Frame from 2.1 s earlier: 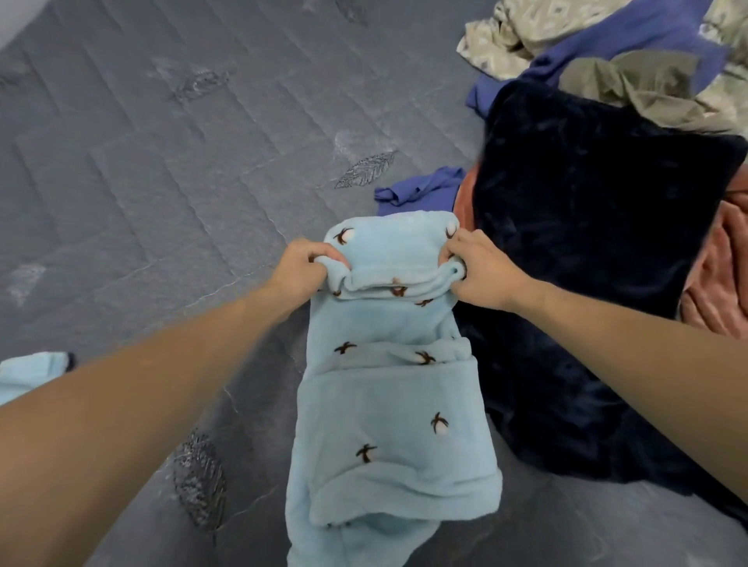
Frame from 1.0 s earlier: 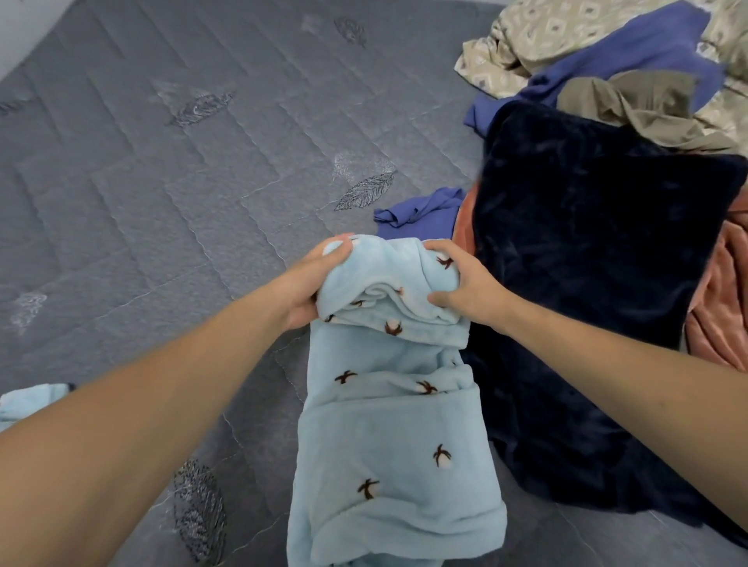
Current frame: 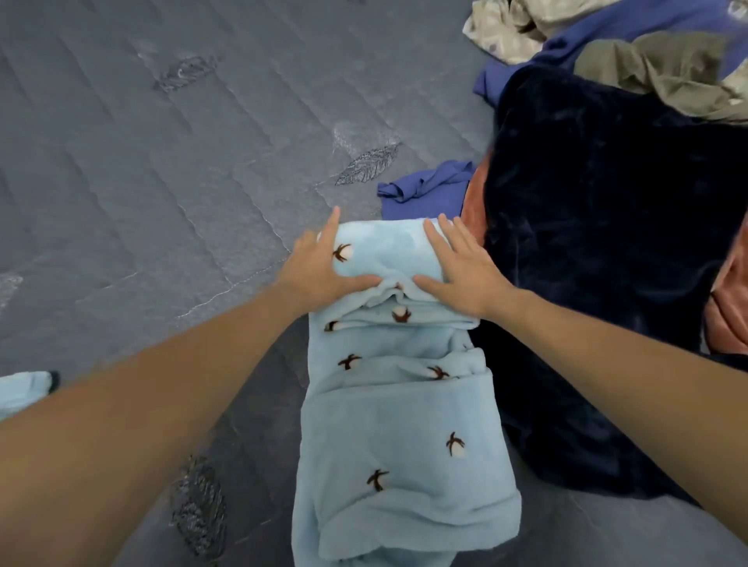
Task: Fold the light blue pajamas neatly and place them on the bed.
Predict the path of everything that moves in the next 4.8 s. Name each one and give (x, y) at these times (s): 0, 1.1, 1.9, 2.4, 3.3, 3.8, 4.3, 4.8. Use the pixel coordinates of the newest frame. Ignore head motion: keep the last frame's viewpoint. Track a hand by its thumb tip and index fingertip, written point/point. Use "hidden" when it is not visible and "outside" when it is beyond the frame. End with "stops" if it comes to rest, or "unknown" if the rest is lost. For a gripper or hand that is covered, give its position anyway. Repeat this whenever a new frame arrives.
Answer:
light blue fleece pajamas with cotton print: (400, 386) (399, 440) (409, 484) (399, 469) (404, 478) (290, 549) outside (21, 474)
left hand: (380, 279)/(344, 215) (338, 456)/(349, 417) outside (382, 537)/(374, 467) (402, 556)/(338, 466) outside outside outside
right hand: (414, 277)/(432, 222) (491, 438)/(508, 422) outside (427, 517)/(428, 452) (429, 546)/(472, 453) outside outside outside

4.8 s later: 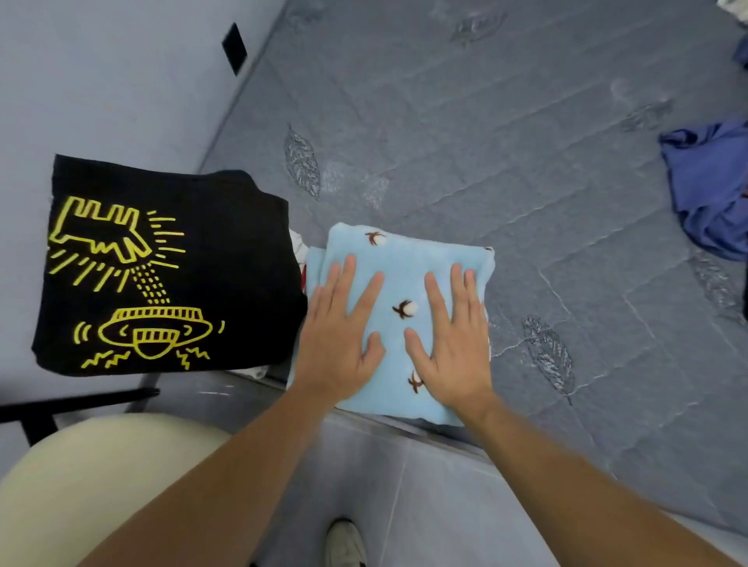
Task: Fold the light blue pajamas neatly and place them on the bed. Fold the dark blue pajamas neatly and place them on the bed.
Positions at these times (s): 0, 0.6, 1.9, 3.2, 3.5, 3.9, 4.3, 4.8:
light blue fleece pajamas with cotton print: (400, 321) (395, 318) (342, 248) stops
left hand: (377, 327)/(374, 273) (376, 320)/(372, 271) (731, 242)/(736, 194) outside outside unknown
right hand: (411, 325)/(436, 275) (408, 320)/(431, 274) outside outside outside unknown

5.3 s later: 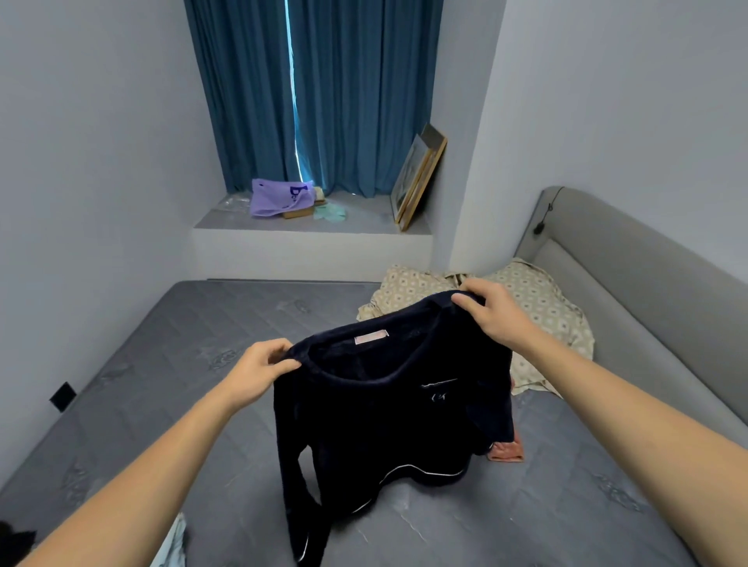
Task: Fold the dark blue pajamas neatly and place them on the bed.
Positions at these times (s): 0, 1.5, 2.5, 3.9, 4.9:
dark blue velvet pajama top: (392, 403) outside (394, 496) (448, 493) (489, 499)
left hand: (297, 365)/(296, 368) (327, 454)/(313, 463) (353, 398)/(347, 403) (493, 454)/(480, 444) (546, 472)/(532, 469)
right hand: (454, 297)/(462, 307) (652, 453)/(668, 489) (437, 403)/(447, 413) (503, 469)/(508, 468) (561, 491)/(557, 486)

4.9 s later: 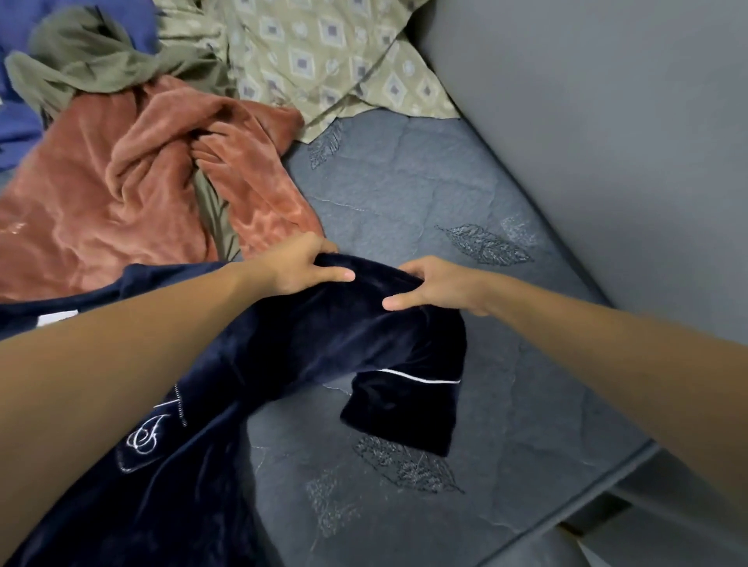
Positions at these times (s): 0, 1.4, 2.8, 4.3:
dark blue velvet pajama top: (164, 456) (104, 478) outside outside
left hand: (355, 278)/(337, 280) (242, 278)/(231, 252) outside outside
right hand: (384, 306)/(380, 294) (306, 302)/(304, 270) outside outside

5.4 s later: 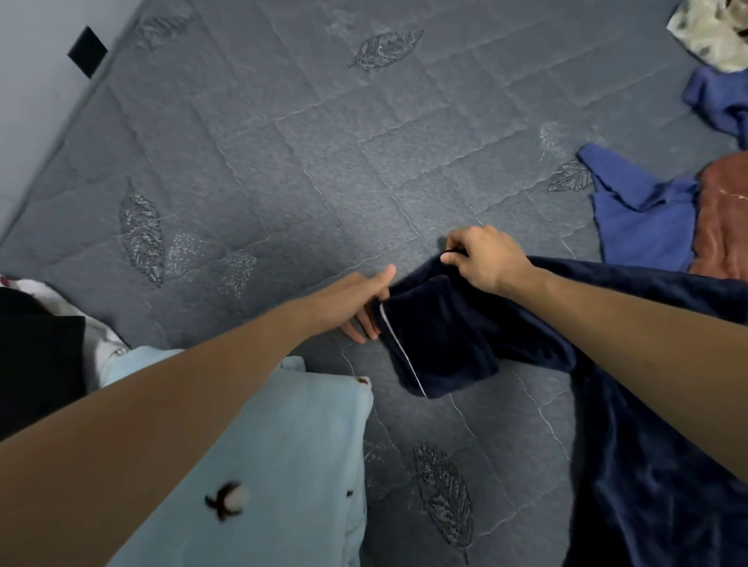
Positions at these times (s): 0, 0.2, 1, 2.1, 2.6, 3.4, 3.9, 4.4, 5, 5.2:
dark blue velvet pajama top: (666, 456) (663, 450) (637, 371) outside outside outside outside outside outside outside
left hand: (395, 265)/(389, 319) (380, 264)/(385, 317) (296, 276)/(290, 276) unknown
right hand: (445, 255)/(451, 258) (447, 250)/(453, 255) (341, 312)/(346, 274) (686, 333)/(657, 332) outside outside outside outside outside outside

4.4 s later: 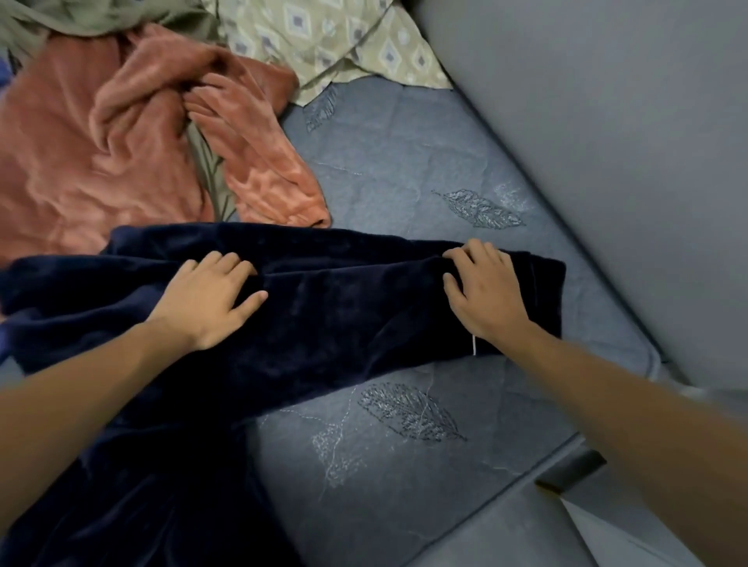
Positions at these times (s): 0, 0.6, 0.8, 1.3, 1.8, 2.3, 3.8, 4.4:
dark blue velvet pajama top: (175, 392) (189, 353) (183, 365) (184, 376) (172, 415) (135, 448) outside (149, 476)
left hand: (262, 290)/(245, 277) (284, 219)/(265, 218) (272, 235)/(253, 229) (164, 238)/(126, 230) (96, 313)/(67, 259) outside outside (340, 453)/(317, 397)
right hand: (452, 273)/(450, 261) (500, 255)/(515, 257) (495, 258)/(507, 252) (280, 254)/(297, 241) (198, 328)/(201, 286) outside/(145, 505) outside (401, 377)/(397, 332)

